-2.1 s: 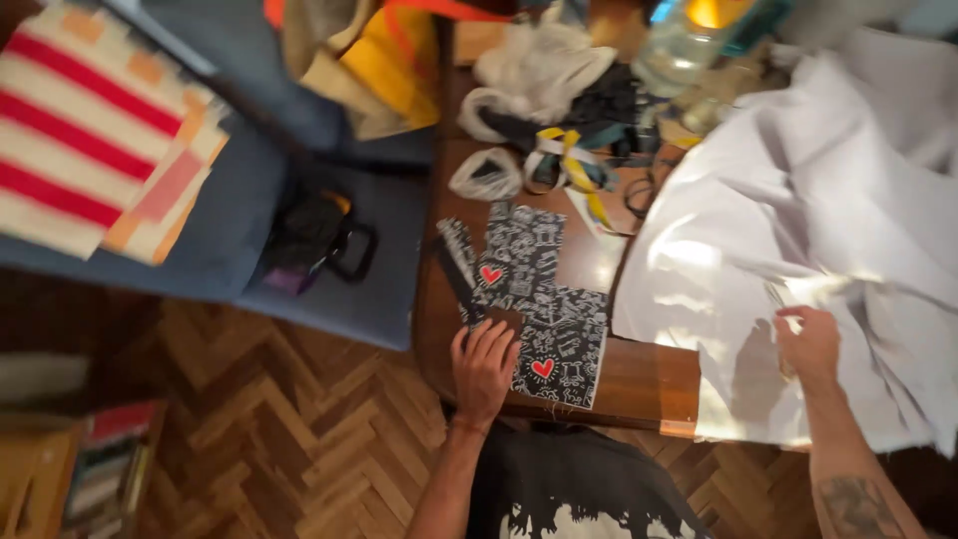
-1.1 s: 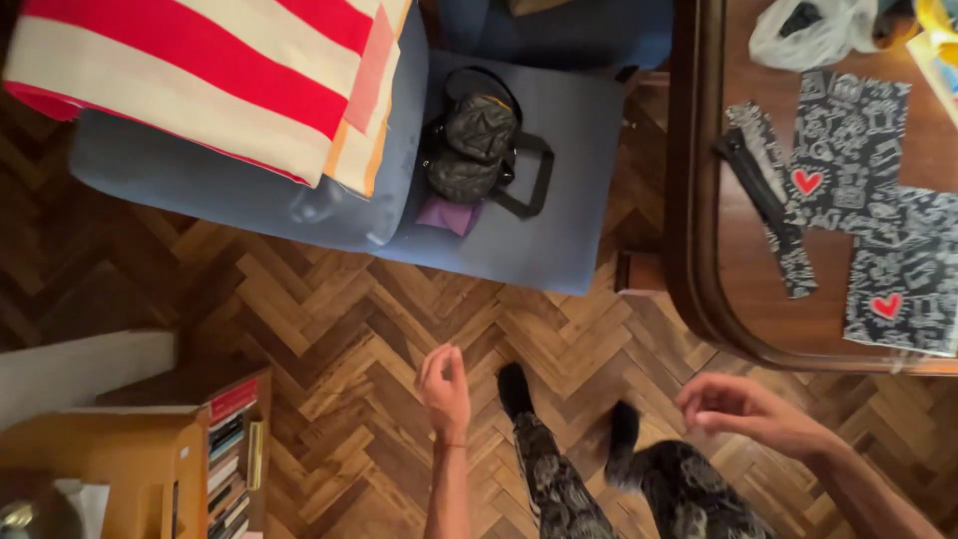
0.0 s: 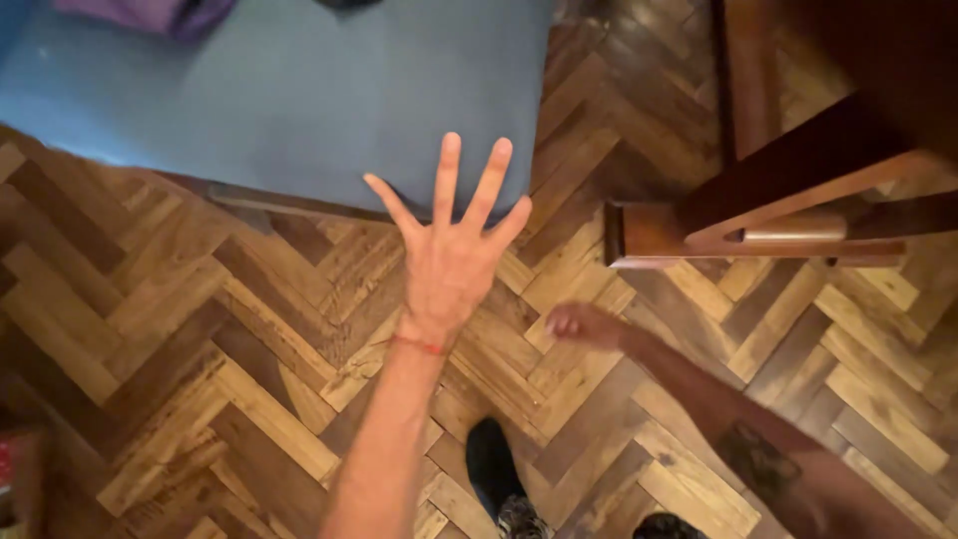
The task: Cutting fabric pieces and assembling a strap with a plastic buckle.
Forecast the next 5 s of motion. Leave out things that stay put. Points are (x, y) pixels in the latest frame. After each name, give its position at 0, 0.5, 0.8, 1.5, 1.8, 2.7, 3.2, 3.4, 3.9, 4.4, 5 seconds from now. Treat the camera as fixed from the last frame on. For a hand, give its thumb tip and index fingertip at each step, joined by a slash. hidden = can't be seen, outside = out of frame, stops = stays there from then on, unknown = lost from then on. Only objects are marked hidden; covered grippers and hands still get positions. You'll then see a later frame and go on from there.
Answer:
long fabric strip with white backing: hidden hidden hidden (556, 247) (532, 218) hidden hidden hidden hidden hidden hidden
left hand: (469, 202)/(521, 198) (460, 232)/(467, 225) (464, 213)/(461, 213) (431, 239)/(464, 233) (528, 304)/(496, 252) unknown
right hand: (550, 337)/(548, 332) (490, 196)/(492, 190) (458, 173)/(458, 167) (534, 215)/(537, 216) (549, 271)/(571, 273) unknown

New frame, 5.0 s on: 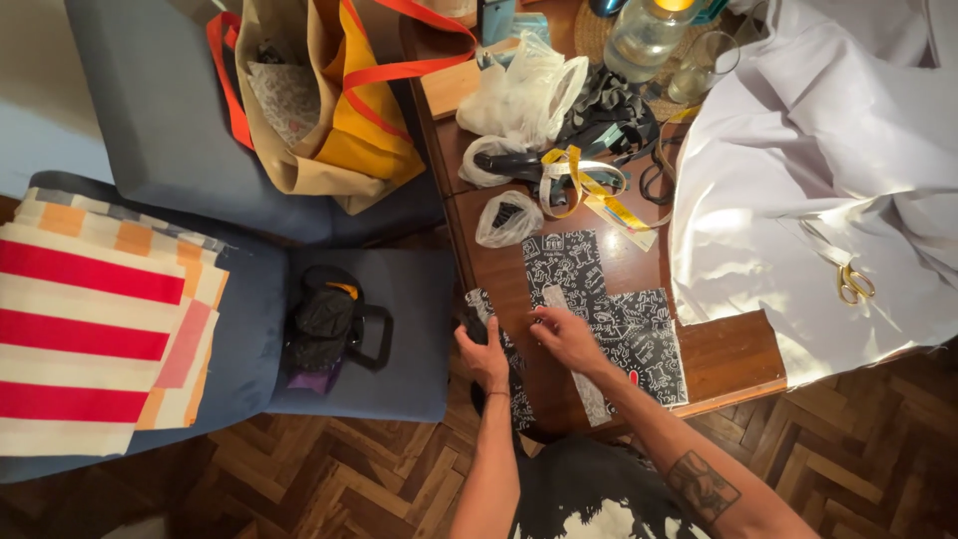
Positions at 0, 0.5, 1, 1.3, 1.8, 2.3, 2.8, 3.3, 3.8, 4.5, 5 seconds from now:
gold-handled scissors: (843, 269) (843, 269) (843, 269) (843, 269) (843, 269) (821, 251) (834, 271) outside outside outside hidden
large white fabric sheet: (823, 187) (823, 187) (823, 187) (823, 187) (823, 187) (823, 187) (843, 174) (895, 118) (901, 86) (873, 71) (881, 74)
long fabric strip with white backing: (576, 356) (569, 354) (587, 352) (664, 341) (639, 351) (639, 340) stops
black zipper strip: (477, 332) (481, 337) (526, 285) (532, 281) (531, 310) stops
small white fabric scrap: hidden hidden hidden hidden hidden (809, 223) (833, 211) outside outside hidden hidden
left hand: (491, 316)/(466, 322) (493, 327)/(485, 327) (538, 284)/(526, 285) (556, 294)/(518, 265) (544, 313)/(520, 287) (691, 305)/(679, 275) (800, 337)/(785, 300) outside/(942, 183) outside (845, 106)/(767, 112) (858, 102)/(794, 88)
right hand: (529, 329)/(523, 314) (558, 364)/(571, 333) (576, 354)/(588, 329) (661, 341)/(670, 317) (642, 356)/(663, 332) (808, 257)/(827, 238) (826, 265)/(828, 267) outside outside (934, 136)/outside (951, 122)/(948, 99)

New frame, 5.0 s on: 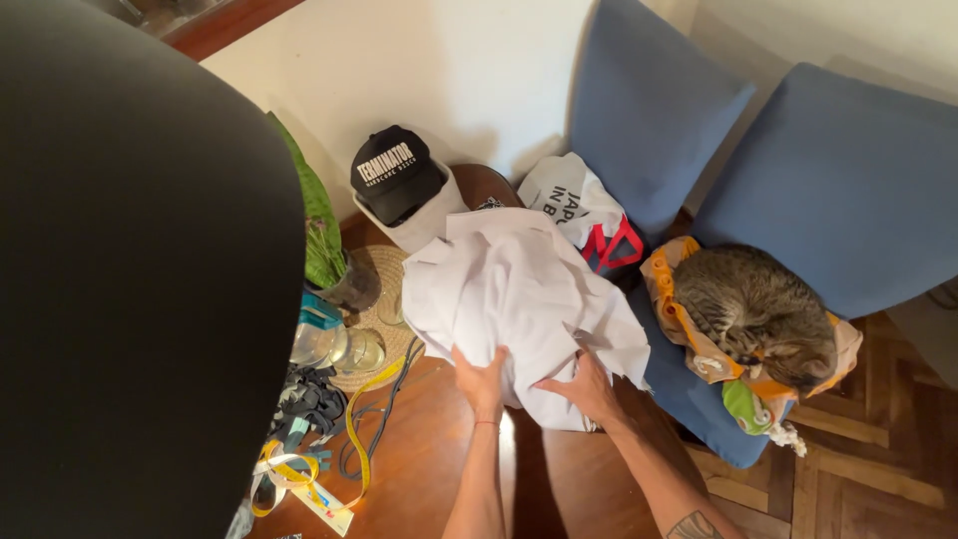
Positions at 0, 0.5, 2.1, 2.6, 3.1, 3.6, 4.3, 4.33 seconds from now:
gold-handled scissors: hidden hidden (611, 349) (593, 278) (639, 164) (545, 365) outside outside
large white fabric sheet: (521, 311) (570, 233) (570, 209) (570, 209) (570, 209) (570, 209) hidden hidden
small white fabric scrap: hidden hidden (573, 309) (574, 234) hidden hidden hidden hidden
left hand: (507, 342)/(456, 338) (608, 301)/(572, 247) (544, 369)/(522, 333) outside outside outside outside outside
right hand: (525, 383)/(566, 333) (586, 332)/(620, 288) (580, 284)/(555, 306) (557, 237)/(565, 234) (626, 131)/(627, 145) (532, 314)/(535, 315) outside outside

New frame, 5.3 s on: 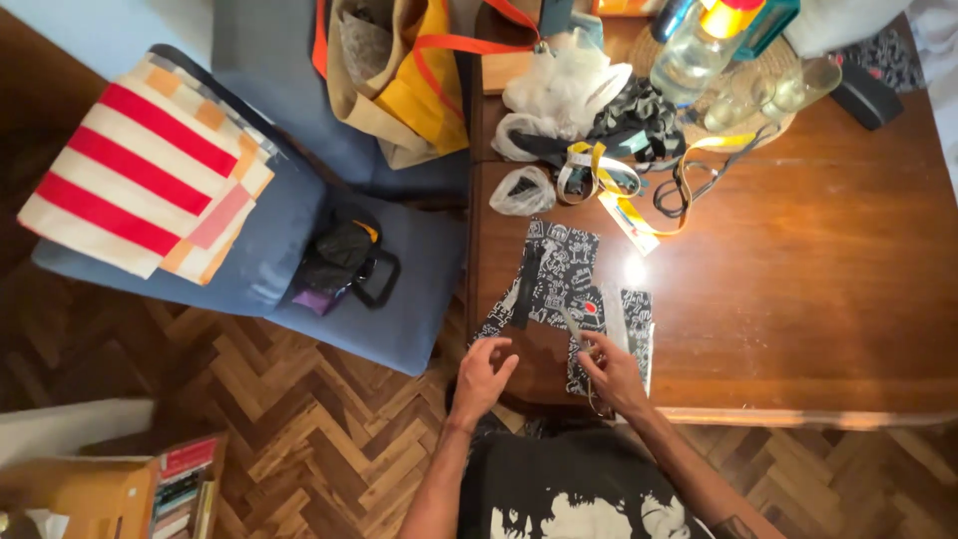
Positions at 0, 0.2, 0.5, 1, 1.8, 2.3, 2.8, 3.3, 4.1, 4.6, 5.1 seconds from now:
gold-handled scissors: (584, 347) (560, 356) (540, 375) (536, 377) (558, 363) (548, 313) (517, 315) (627, 284) (675, 341) (674, 348) (686, 345)
black patterned fabric rectangle: (558, 274) (558, 274) (558, 274) (558, 274) (558, 274) (558, 274) (519, 278) (509, 296) (511, 292) (536, 279) (531, 272)
black zipper strip: (525, 286) (525, 286) (525, 286) (525, 286) (525, 286) (525, 286) (499, 307) (483, 314) (488, 312) (514, 296) (513, 285)
narrow black patterned fabric strip: (501, 311) (503, 307) (501, 313) (512, 320) (519, 315) (519, 315) (490, 343) (474, 334) (483, 351) (502, 344) (502, 339)
left hand: (515, 357)/(511, 342) (495, 341)/(494, 321) (485, 339)/(492, 317) (498, 351)/(506, 334) (507, 307)/(512, 286) (533, 297)/(513, 258) (506, 301)/(458, 277) (495, 316)/(462, 293) (494, 313)/(478, 307) (525, 304)/(504, 296) (500, 322)/(491, 292)
right hand: (574, 357)/(577, 333) (553, 364)/(554, 345) (528, 375)/(531, 378) (524, 373)/(527, 373) (544, 351)/(551, 357) (534, 306)/(543, 308) (507, 323)/(516, 319) (606, 272)/(615, 274) (646, 324)/(665, 331) (662, 341)/(678, 334) (674, 340)/(694, 340)

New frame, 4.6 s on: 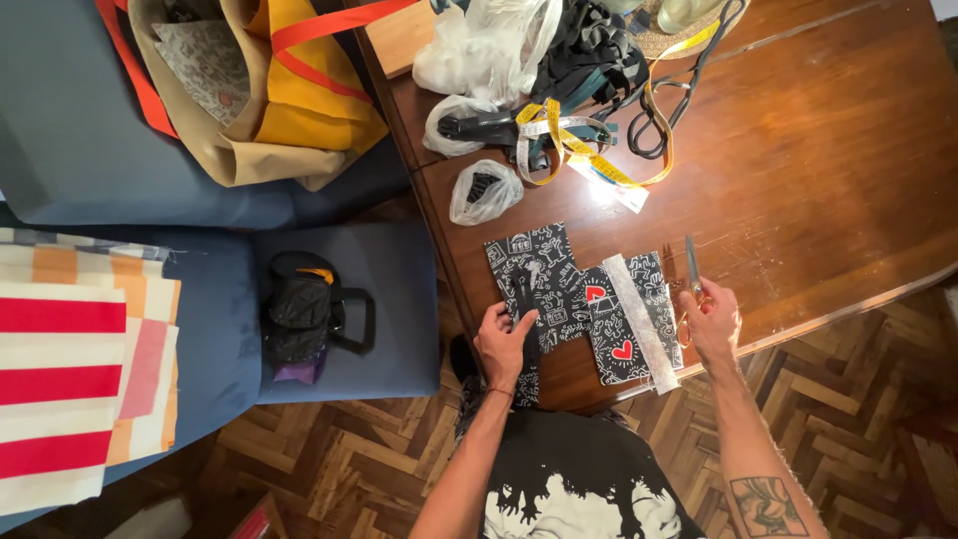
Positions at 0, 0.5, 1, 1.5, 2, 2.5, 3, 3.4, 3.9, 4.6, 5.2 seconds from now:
gold-handled scissors: (696, 292) (704, 281) stops
left hand: (535, 312)/(507, 305) (516, 342)/(493, 311) (516, 338)/(510, 338) (603, 331)/(592, 300) (598, 338)/(593, 304) (617, 324)/(603, 314) (604, 317)/(597, 308) (598, 315)/(595, 308) (597, 313)/(591, 308) (574, 312)/(569, 312) (530, 330)/(527, 292)
right hand: (684, 293)/(697, 278) (692, 282)/(712, 276) (682, 271)/(715, 260) (637, 302)/(660, 275) (641, 310)/(663, 281) (645, 309)/(666, 290) (651, 296)/(662, 290) (655, 294)/(666, 288) (656, 294)/(666, 287) (660, 290)/(672, 275) (544, 305)/(532, 283)

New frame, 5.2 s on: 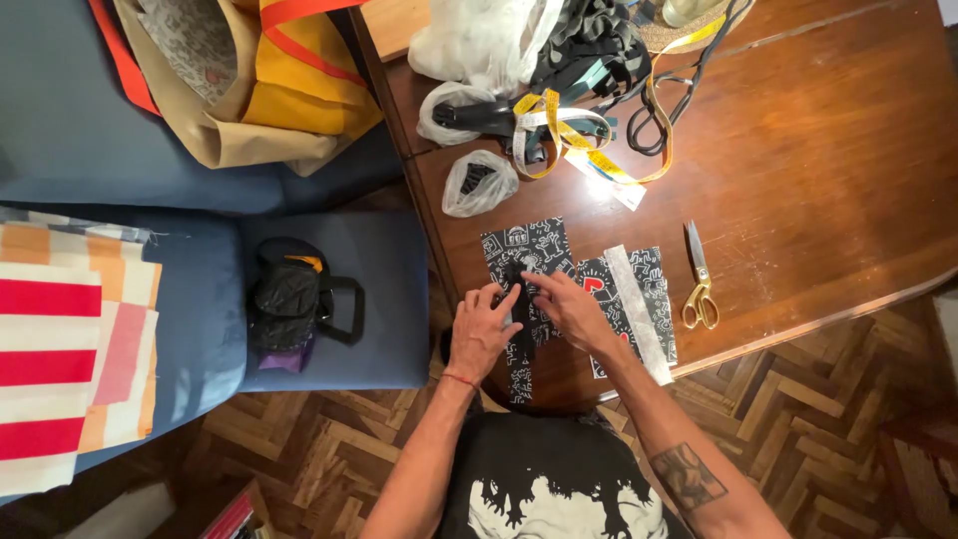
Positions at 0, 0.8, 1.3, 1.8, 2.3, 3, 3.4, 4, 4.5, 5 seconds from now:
small black quilted bag: (286, 301) (286, 301) (286, 301) (286, 301) (286, 301) (286, 301) (286, 295) (220, 352) (201, 423) (204, 439)
left hand: (520, 325)/(518, 287) (520, 329)/(518, 289) (530, 354)/(523, 350) (528, 356)/(522, 343) (493, 365)/(484, 356) (291, 326)/(272, 347) (289, 323)/(279, 335) (238, 303)/(228, 282) (205, 338)/(224, 316) (225, 342)/(239, 308)
right hand: (535, 300)/(524, 277) (537, 289)/(524, 268) (545, 327)/(540, 316) (569, 224)/(566, 221) (535, 166)/(536, 151) (621, 201)/(637, 182) (577, 254)/(583, 255) (399, 282)/(379, 245) (333, 351)/(314, 321) (323, 372)/(309, 356)

